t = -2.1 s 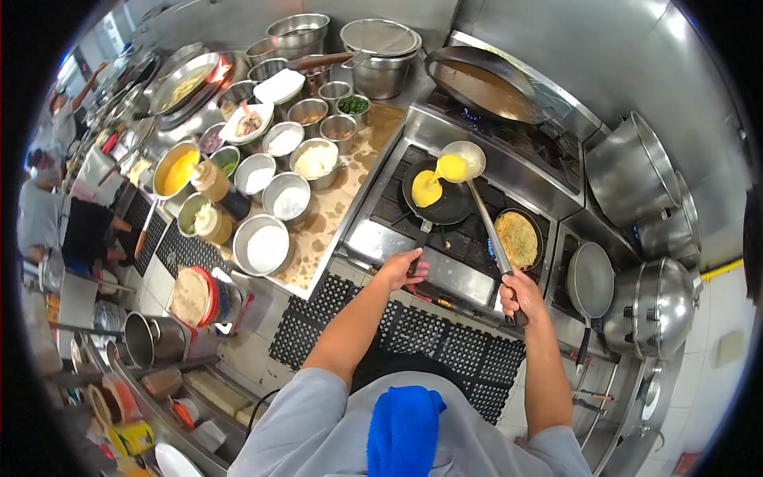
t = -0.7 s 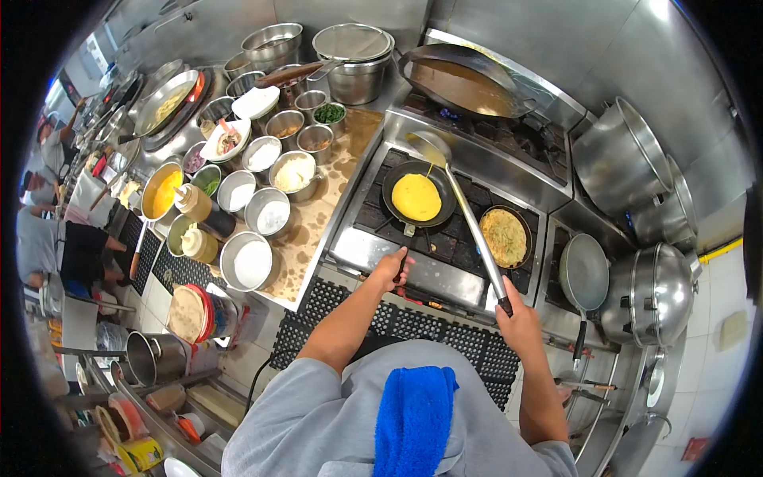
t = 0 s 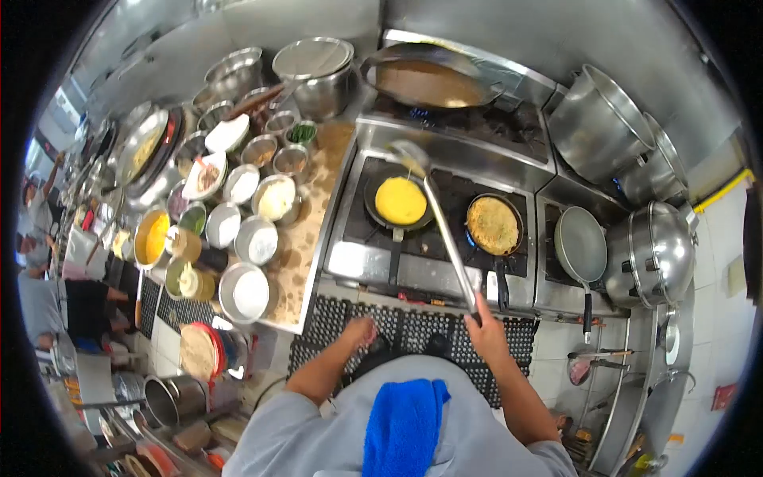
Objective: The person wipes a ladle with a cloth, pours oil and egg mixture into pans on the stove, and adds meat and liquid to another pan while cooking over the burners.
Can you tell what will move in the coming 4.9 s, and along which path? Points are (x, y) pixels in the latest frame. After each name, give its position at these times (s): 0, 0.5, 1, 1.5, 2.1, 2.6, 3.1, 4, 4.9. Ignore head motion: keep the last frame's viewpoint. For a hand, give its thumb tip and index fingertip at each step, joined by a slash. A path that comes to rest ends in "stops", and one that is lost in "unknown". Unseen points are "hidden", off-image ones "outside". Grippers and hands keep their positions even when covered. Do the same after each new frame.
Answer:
long steel ladle: (438, 212) (561, 242) (677, 421) (673, 411) (660, 414) (656, 416) (663, 414) (661, 411) (657, 401)
green scouring pad: hidden hidden (625, 476) (625, 476) (625, 476) (625, 476) (625, 476) hidden (648, 405)
left hand: (372, 318)/(374, 328) (369, 349)/(367, 356) (485, 376)/(476, 379) (494, 387)/(491, 381) (503, 377)/(498, 376) (526, 389)/(521, 388) (650, 417)/(642, 421) (659, 410)/(654, 416) (651, 404)/(650, 398)
right hand: (471, 317)/(482, 289) (561, 350)/(548, 332) (649, 443)/(652, 439) (656, 424)/(659, 424) (660, 424)/(657, 420) (650, 426)/(648, 430) (655, 429)/(656, 425) (653, 421)/(654, 420) (651, 404)/(650, 403)

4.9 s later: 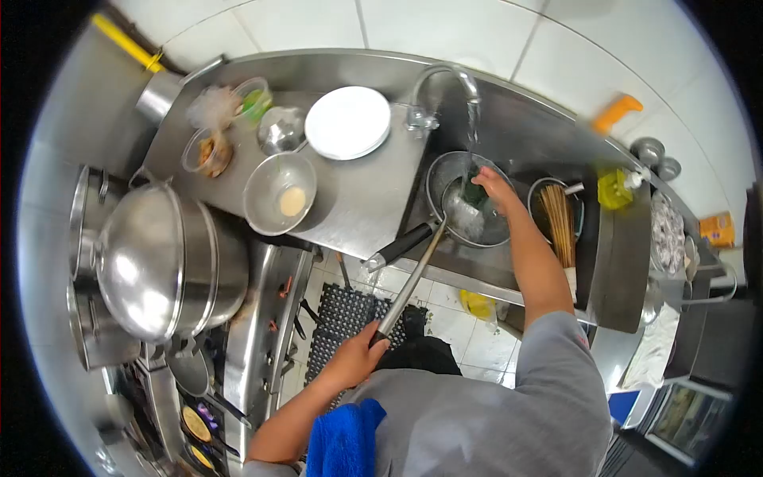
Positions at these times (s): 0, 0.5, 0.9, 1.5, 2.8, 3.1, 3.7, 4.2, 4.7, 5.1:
long steel ladle: (427, 256) (402, 297) (402, 297) (404, 304) (432, 261) (437, 259) (317, 332) (184, 441) (235, 446) (126, 413)
green scouring pad: (473, 191) hidden hidden hidden (521, 233) hidden hidden hidden hidden hidden
left hand: (385, 345)/(380, 324) (385, 352)/(377, 337) (381, 354)/(376, 332) (382, 356)/(378, 328) (400, 347)/(398, 339) (389, 342)/(379, 325) (327, 431)/(317, 427) outside/(277, 476) (286, 468)/(285, 458) (235, 432)/(244, 419)
right hand: (475, 183)/(476, 176) (471, 182)/(471, 177) (457, 199)/(455, 190) (445, 205)/(445, 194) (521, 216)/(518, 212) (609, 255)/(611, 248) (412, 123)/(405, 124) (310, 471)/(295, 465) (306, 473)/(295, 463) (214, 461)/(199, 441)

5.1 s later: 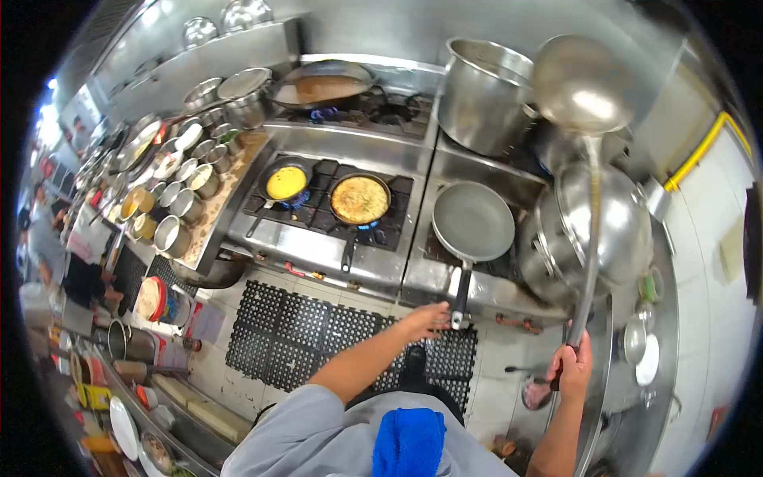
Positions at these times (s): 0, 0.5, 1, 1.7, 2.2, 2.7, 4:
long steel ladle: (594, 215) (527, 132) (363, 77) (342, 87) (362, 73) (503, 197) (429, 223)
gray pan with black handle: (473, 222) (477, 219) (451, 214) (419, 213) (428, 201) (464, 224) (479, 227)
left hand: (445, 305)/(449, 310) (470, 288)/(466, 292) (409, 275)/(405, 277) (364, 266)/(361, 268) (369, 256)/(366, 259) (433, 286)/(427, 288) (208, 155)/(208, 155)
right hand: (559, 349)/(569, 326) (540, 239)/(537, 217) (374, 101)/(377, 102) (352, 103)/(356, 108) (376, 94)/(381, 96) (524, 252)/(519, 247) (399, 294)/(425, 297)

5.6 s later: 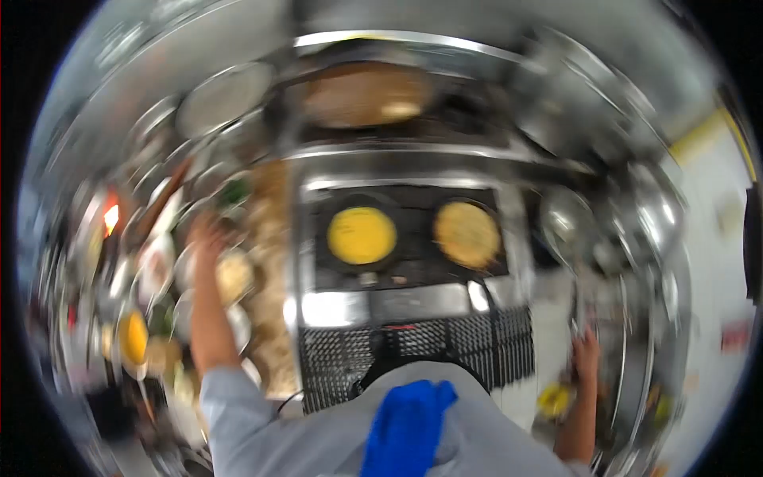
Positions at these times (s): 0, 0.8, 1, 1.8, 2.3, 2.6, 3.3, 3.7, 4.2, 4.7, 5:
long steel ladle: (577, 280) (614, 272) (617, 275) hidden hidden hidden (630, 273) (625, 266) (620, 273) (626, 292) (641, 298)
steel bowl for sliced meat: hidden hidden hidden outside outside outside (580, 224) (587, 204) (580, 210) (631, 323) (653, 308)
left hand: (203, 215)/(212, 210) (579, 221)/(563, 227) (603, 231)/(584, 231) outside outside outside/(418, 470) (582, 241)/(571, 241) (591, 225)/(585, 217) (595, 236)/(585, 235) (650, 325)/(648, 323) (669, 320)/(666, 316)
right hand: (575, 343)/(581, 327) (615, 321)/(615, 309) (620, 321)/(621, 308) (527, 366)/(521, 350) (502, 383)/(494, 367) (552, 345)/(547, 329) (632, 317)/(630, 301) (628, 319)/(629, 303) (623, 323)/(624, 308) (613, 348)/(613, 333) (625, 352)/(628, 335)

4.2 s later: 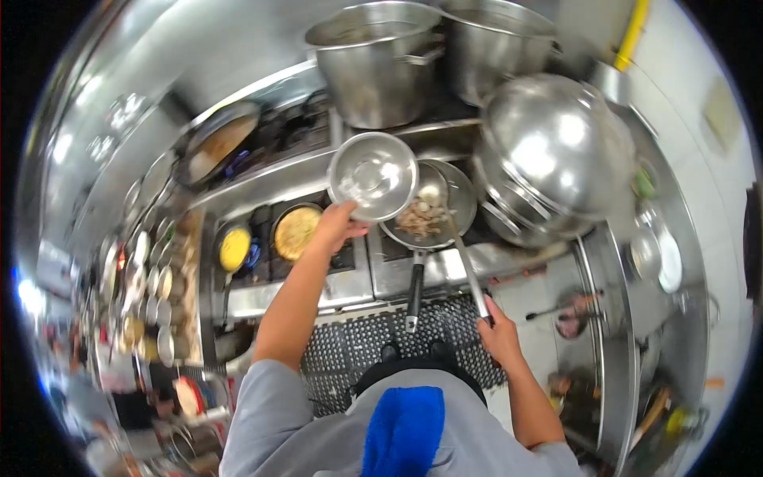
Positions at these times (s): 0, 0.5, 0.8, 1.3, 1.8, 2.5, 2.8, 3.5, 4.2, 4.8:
long steel ladle: (458, 242) (483, 270) (511, 277) (508, 269) (443, 254) (445, 240) (448, 252) (441, 249) (441, 240) (472, 233)
steel bowl for sliced meat: (373, 178) (567, 316) (629, 285) (654, 236) stops
left hand: (353, 203)/(358, 205) (565, 322)/(569, 317) (639, 304)/(637, 298) (602, 362)/(598, 357) (391, 395)/(379, 396) (413, 298)/(424, 295) (412, 295)/(421, 298) (428, 410)/(423, 400) (389, 385)/(391, 381) (425, 291)/(430, 295)
right hand: (481, 319)/(488, 295) (478, 359)/(486, 334) (514, 366)/(522, 338) (539, 345)/(535, 323) (497, 318)/(497, 291) (496, 311)/(494, 283) (506, 323)/(506, 295) (505, 308)/(501, 280) (482, 290)/(482, 264) (513, 304)/(519, 275)

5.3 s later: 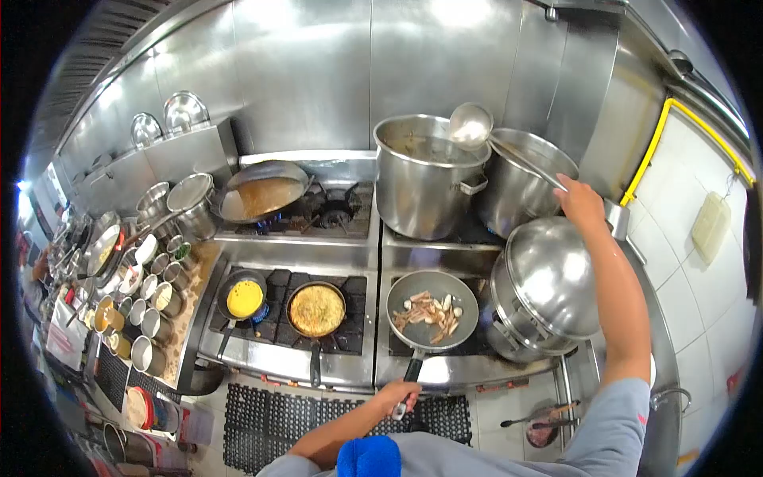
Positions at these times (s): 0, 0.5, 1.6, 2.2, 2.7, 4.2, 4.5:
long steel ladle: (515, 155) (487, 148) (513, 179) (534, 187) (488, 146) (522, 238) (541, 221)
gray pan with black handle: (432, 311) (419, 274) (436, 234) (442, 246) (439, 240) (442, 250) (441, 280)
left hand: (420, 389)/(412, 396) (413, 378)/(402, 384) (429, 335)/(415, 346) (432, 338)/(423, 346) (437, 338)/(429, 345) (439, 346)/(431, 350) (432, 369)/(424, 373)
right hand: (559, 192)/(563, 179) (520, 155)/(530, 148) (592, 188)/(591, 190) (617, 210)/(615, 190) (523, 156)/(531, 148) (592, 251)/(595, 248) (606, 247)/(609, 230)

